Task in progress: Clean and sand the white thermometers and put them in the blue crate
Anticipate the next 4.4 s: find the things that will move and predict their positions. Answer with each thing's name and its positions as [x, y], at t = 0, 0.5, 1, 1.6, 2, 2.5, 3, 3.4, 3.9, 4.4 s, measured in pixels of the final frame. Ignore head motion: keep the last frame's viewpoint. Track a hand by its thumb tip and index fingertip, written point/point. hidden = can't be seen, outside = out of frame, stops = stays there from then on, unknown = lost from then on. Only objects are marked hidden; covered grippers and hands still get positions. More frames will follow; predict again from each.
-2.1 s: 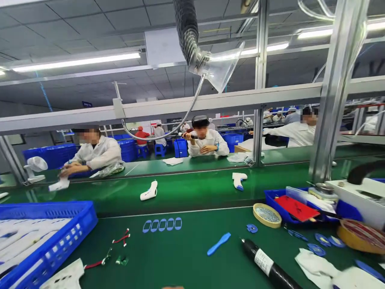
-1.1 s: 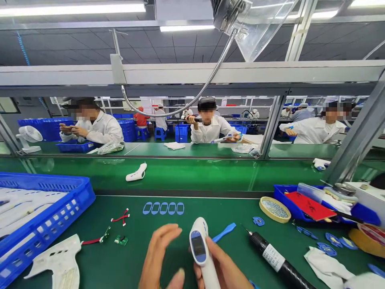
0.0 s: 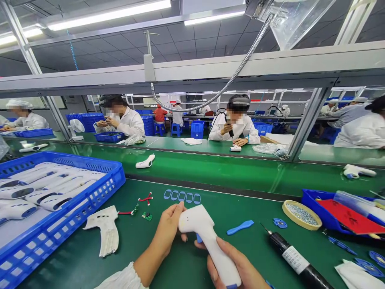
white infrared thermometer: [206, 237] [207, 236] [203, 238] [202, 253] [205, 257] [205, 261] stops
left hand: [185, 201]/[187, 214] [183, 201]/[191, 210] [193, 213]/[198, 211] [210, 232]/[207, 218] [212, 233]/[206, 217] [214, 238]/[208, 223] [215, 243]/[207, 224] stops

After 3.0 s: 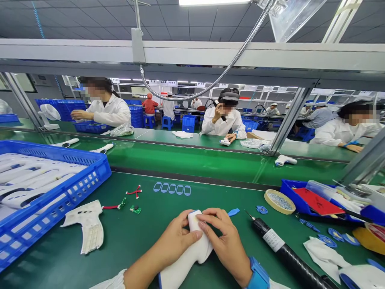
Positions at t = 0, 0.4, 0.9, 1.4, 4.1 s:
red sandpaper sheet: [317, 202] [317, 202] [317, 202] [317, 202] [264, 224]
left hand: [204, 231]/[197, 214] [204, 230]/[197, 214] [203, 230]/[197, 215] [205, 231]/[198, 214] [203, 240]/[198, 213]
right hand: [203, 221]/[196, 218] [202, 220]/[195, 217] [202, 219]/[198, 219] [202, 215]/[201, 222] [273, 210]/[262, 193]

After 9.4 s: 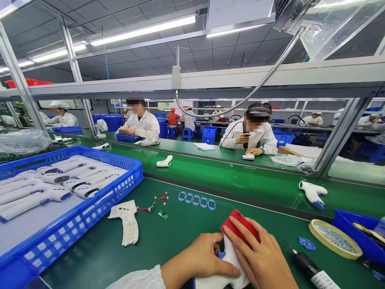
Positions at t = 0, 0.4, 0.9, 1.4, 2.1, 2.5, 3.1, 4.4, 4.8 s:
red sandpaper sheet: [240, 227] [244, 239] [240, 229] [239, 230] [241, 235] [260, 231] [253, 236] outside outside
white wiping cloth: hidden outside outside outside outside outside outside outside [249, 256]
left hand: [240, 282]/[229, 257] [238, 276]/[235, 253] [241, 275]/[236, 254] [240, 272]/[233, 255] stops
right hand: [242, 250]/[227, 233] [240, 252]/[228, 236] [239, 250]/[228, 235] [237, 249]/[227, 234] [236, 249]/[227, 234] [262, 238]/[250, 220] [253, 241]/[243, 225] outside [251, 248]/[242, 245]

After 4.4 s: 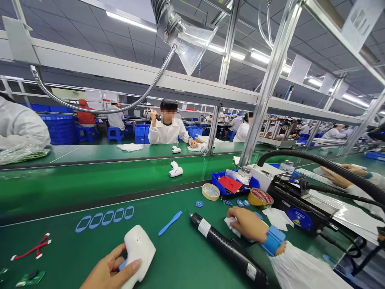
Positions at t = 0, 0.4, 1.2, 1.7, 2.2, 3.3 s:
white infrared thermometer: hidden [133, 274] [127, 283] [137, 272] [129, 285] [133, 283]
white wiping cloth: [232, 225] [141, 255] [127, 239] [143, 225] [131, 247] [149, 224]
right hand: [232, 218]/[228, 217] [150, 241]/[142, 244] [135, 243]/[129, 250] [147, 217]/[146, 219] [130, 249]/[128, 231] [148, 218]/[147, 215]

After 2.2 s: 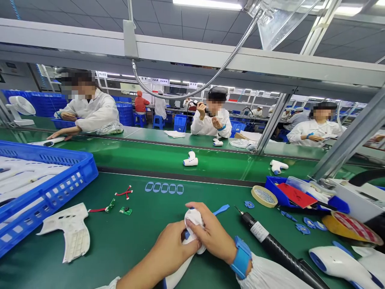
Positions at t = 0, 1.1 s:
white wiping cloth: [194, 218] [206, 205]
right hand: [190, 220]/[186, 205] [204, 199]/[198, 197]

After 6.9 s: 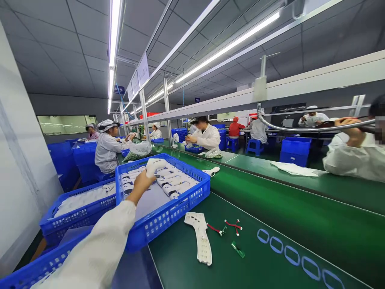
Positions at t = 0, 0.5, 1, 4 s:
white infrared thermometer: [153, 168] outside outside outside
left hand: [157, 177]/[153, 177] outside/[294, 282] outside outside

